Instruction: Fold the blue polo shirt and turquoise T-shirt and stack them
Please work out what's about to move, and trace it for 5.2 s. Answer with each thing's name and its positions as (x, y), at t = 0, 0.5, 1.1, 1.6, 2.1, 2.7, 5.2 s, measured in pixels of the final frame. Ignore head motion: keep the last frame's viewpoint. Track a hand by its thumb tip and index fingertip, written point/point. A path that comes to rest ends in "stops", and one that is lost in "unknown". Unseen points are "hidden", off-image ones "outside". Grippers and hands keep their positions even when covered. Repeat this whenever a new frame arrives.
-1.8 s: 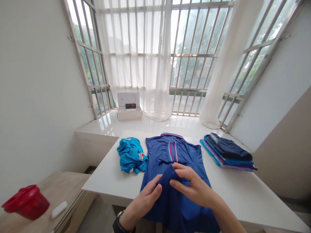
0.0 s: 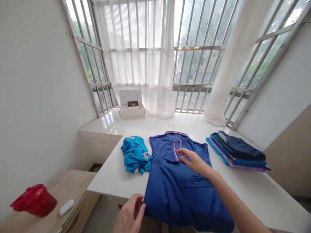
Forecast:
blue polo shirt with striped trim: (182, 176) (182, 177) (184, 176) (183, 176) (183, 172) (185, 168) (192, 178)
left hand: (146, 202)/(146, 202) (160, 164)/(163, 161) (156, 161)/(156, 159) (157, 157)/(157, 157) (171, 173)/(165, 159) (173, 179)/(169, 161) (156, 173)/(156, 173)
right hand: (180, 158)/(177, 154) (209, 187)/(206, 181) (214, 170)/(218, 173) (211, 170)/(213, 171) (193, 180)/(197, 167) (196, 183)/(198, 168) (263, 207)/(255, 195)

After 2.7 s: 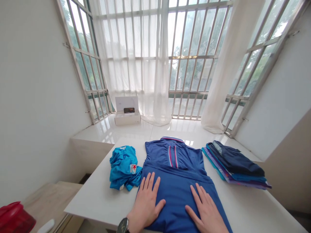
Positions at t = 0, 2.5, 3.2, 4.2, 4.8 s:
blue polo shirt with striped trim: (177, 184) (181, 199) (177, 185) (176, 182) (178, 177)
left hand: (163, 197)/(160, 175) (139, 195)/(141, 193) (152, 156)/(151, 158) (161, 162)/(162, 154) (168, 169)/(167, 157)
right hand: (189, 202)/(191, 183) outside/(253, 220) (210, 175)/(209, 177) (197, 190)/(202, 180) (188, 190)/(195, 178)

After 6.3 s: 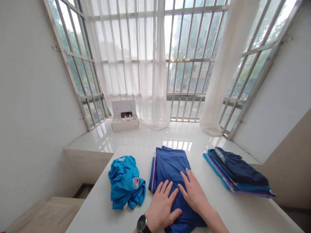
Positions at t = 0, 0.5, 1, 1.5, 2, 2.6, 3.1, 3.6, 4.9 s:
left hand: (182, 213)/(180, 189) (173, 225)/(177, 196) (160, 209)/(167, 207) (164, 191)/(167, 190) (164, 189)/(168, 189) outside/(177, 221) (177, 229)/(181, 221) (172, 204)/(176, 205) (166, 199)/(171, 200)
right hand: (180, 183)/(181, 172) (187, 195)/(188, 183) (191, 197)/(192, 185) (174, 228)/(174, 213) (174, 208)/(171, 200) (178, 200)/(174, 195) (177, 207)/(173, 197) (173, 219)/(173, 201) (182, 202)/(173, 195)

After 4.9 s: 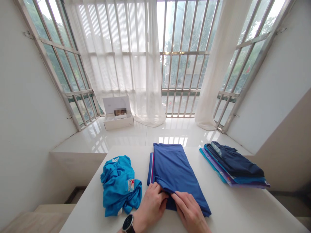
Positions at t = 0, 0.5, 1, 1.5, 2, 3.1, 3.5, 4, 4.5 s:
left hand: (164, 199)/(168, 200) (160, 200)/(169, 198) (158, 205)/(166, 205) (165, 216)/(162, 208) (198, 224)/(196, 215) (196, 209)/(195, 205) (189, 218)/(194, 213) (186, 207)/(190, 206) (191, 217)/(190, 208)
right hand: (180, 202)/(171, 195) (177, 202)/(172, 196) (208, 209)/(194, 202) (208, 215)/(198, 212) (204, 218)/(198, 212) (208, 217)/(200, 211) (205, 217)/(199, 214) (202, 213)/(202, 205) (207, 213)/(199, 204)

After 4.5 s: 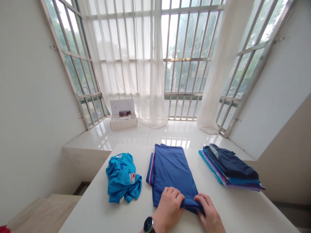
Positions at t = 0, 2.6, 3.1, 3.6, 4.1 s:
blue polo shirt with striped trim: (174, 177) (196, 196) (182, 190) (176, 185) (175, 184)
left hand: (185, 210)/(185, 202) (170, 173)/(171, 173) (176, 181)/(169, 169) (186, 217)/(186, 197) (185, 232)/(187, 200)

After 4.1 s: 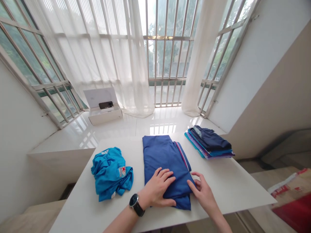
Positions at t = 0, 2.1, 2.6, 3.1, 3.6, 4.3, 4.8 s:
blue polo shirt with striped trim: (166, 168) (166, 165) (165, 166) (165, 168) (166, 170) (170, 188) (168, 174)
left hand: (177, 208)/(177, 179) (175, 194)/(180, 177) (176, 196)/(183, 187) (184, 190)/(181, 172) (163, 199)/(163, 185) (157, 231)/(163, 215) (152, 179)/(151, 184)

